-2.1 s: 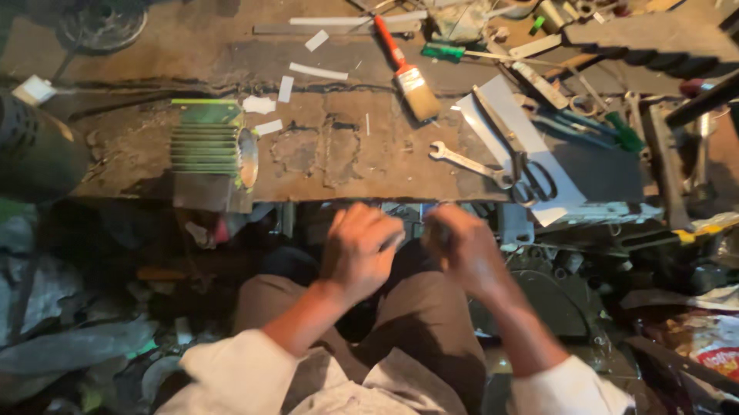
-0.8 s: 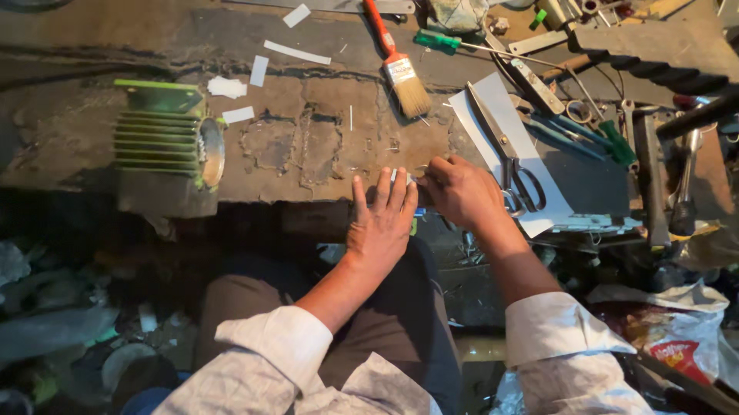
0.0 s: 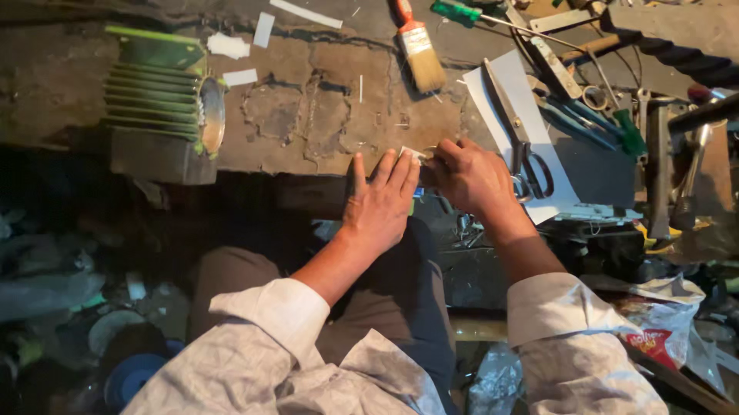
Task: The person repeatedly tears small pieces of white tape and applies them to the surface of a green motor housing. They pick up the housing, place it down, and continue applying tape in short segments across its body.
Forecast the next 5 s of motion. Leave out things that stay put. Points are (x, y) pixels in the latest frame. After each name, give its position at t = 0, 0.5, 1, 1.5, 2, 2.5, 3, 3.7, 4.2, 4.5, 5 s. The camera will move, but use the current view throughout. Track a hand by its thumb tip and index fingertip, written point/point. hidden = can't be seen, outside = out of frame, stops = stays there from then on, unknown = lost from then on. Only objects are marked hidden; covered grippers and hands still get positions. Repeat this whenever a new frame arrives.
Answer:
silver open-ended wrench: (473, 173) (472, 174) (488, 162) (491, 159) (492, 159) (492, 159) (485, 172) (479, 172) (479, 173) (476, 176) (479, 170)
left hand: (402, 200)/(412, 159) (405, 195)/(414, 160) (425, 164)/(423, 160) (434, 150)/(436, 143) (416, 148)/(418, 141) (420, 185)/(424, 163) (432, 211)/(425, 159) (422, 203)/(420, 154) (412, 208)/(417, 158) (413, 205)/(419, 157) (424, 166)/(422, 161)
right hand: (431, 163)/(443, 160) (429, 165)/(442, 163) (450, 138)/(462, 145) (461, 134)/(469, 149) (458, 136)/(468, 150) (458, 136)/(466, 150) (435, 157)/(451, 152) (432, 158)/(445, 157) (430, 162)/(444, 161) (429, 164)/(442, 161) (435, 153)/(449, 147)

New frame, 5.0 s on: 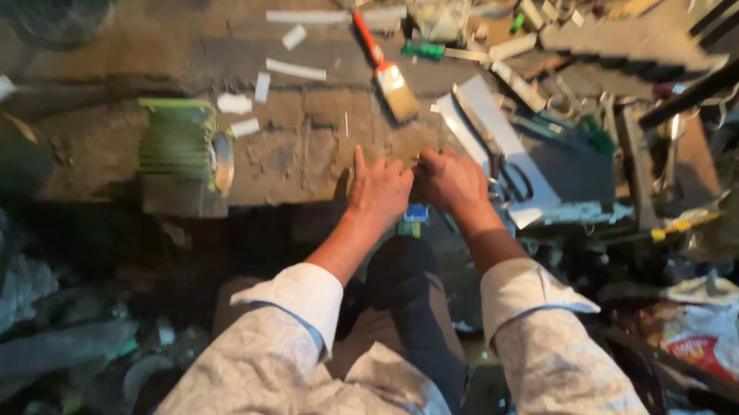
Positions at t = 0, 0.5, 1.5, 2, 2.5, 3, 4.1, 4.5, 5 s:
green finned motor housing: (185, 156) (185, 156) (185, 156) (195, 157) (200, 116) (207, 149) stops
left hand: (406, 183)/(404, 179) (413, 176)/(408, 167) (316, 295)/(312, 296) (225, 139)/(161, 82) (218, 139)/(158, 98) (191, 91)/(151, 68) (241, 108)/(212, 89) stops
right hand: (415, 170)/(427, 164) (442, 175)/(447, 168) (324, 308)/(321, 290) (327, 308)/(326, 298) (335, 305)/(332, 294) (324, 293)/(319, 282) (231, 171)/(232, 165) (235, 168)/(225, 150) (234, 171)/(240, 160)

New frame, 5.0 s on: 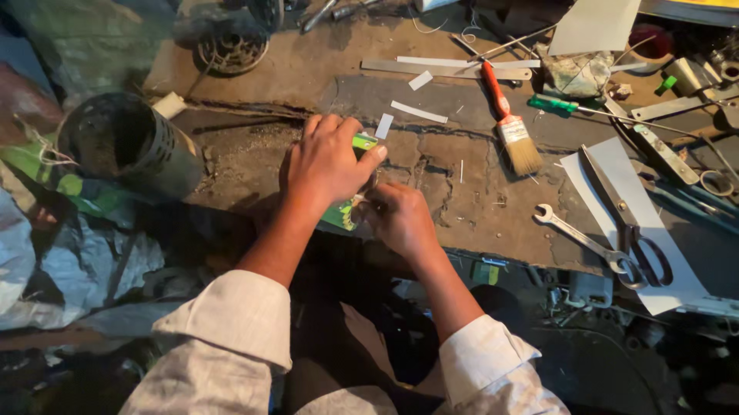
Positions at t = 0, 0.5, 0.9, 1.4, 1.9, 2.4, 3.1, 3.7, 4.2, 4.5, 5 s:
green finned motor housing: (346, 184) (346, 186) (346, 186) (353, 187) (354, 184) (329, 175) (322, 175) (324, 176) (333, 177) stops
small rectangular white tape piece: (383, 126) (383, 126) (383, 126) (383, 126) (383, 126) (383, 126) (383, 126) (383, 126) (383, 126) (402, 150) (440, 199)
left hand: (381, 154)/(355, 134) (380, 152)/(354, 133) (381, 159)/(355, 132) (381, 158)/(356, 133) (384, 158)/(358, 132) (326, 105)/(325, 97) (313, 162)/(323, 162) (301, 144)/(308, 137) (294, 159)/(279, 170) (293, 162)/(278, 168) (245, 170)/(240, 171)
right hand: (359, 210)/(366, 201) (360, 212)/(372, 202) (360, 205)/(365, 196) (361, 198)/(375, 177) (359, 197)/(376, 175) (359, 199)/(376, 176) (362, 198)/(374, 173) (360, 195)/(377, 172) (409, 141)/(411, 132) (377, 115)/(384, 105) (448, 191)/(446, 195)

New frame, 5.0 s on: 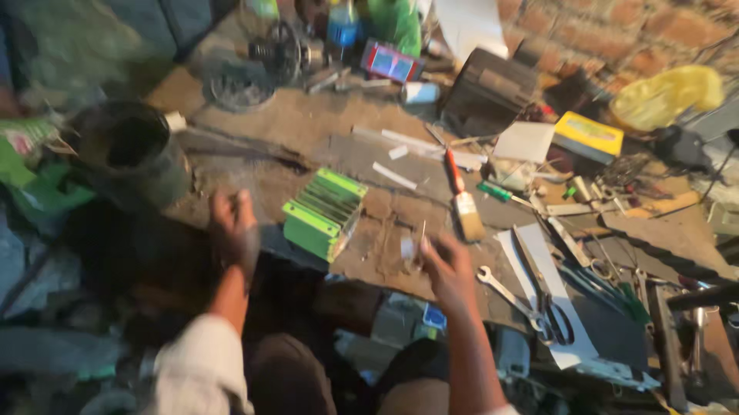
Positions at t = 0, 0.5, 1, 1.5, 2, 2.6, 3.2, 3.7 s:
small rectangular white tape piece: (408, 248) (370, 338) (369, 360) (367, 387) (378, 410) outside outside outside
left hand: (245, 192)/(237, 193) (349, 358)/(362, 315) (380, 378)/(385, 333) (357, 399)/(360, 392) outside outside outside outside
right hand: (419, 239)/(416, 243) (374, 331)/(383, 323) (382, 360)/(387, 367) (415, 412)/(426, 380) outside/(392, 396) outside outside outside

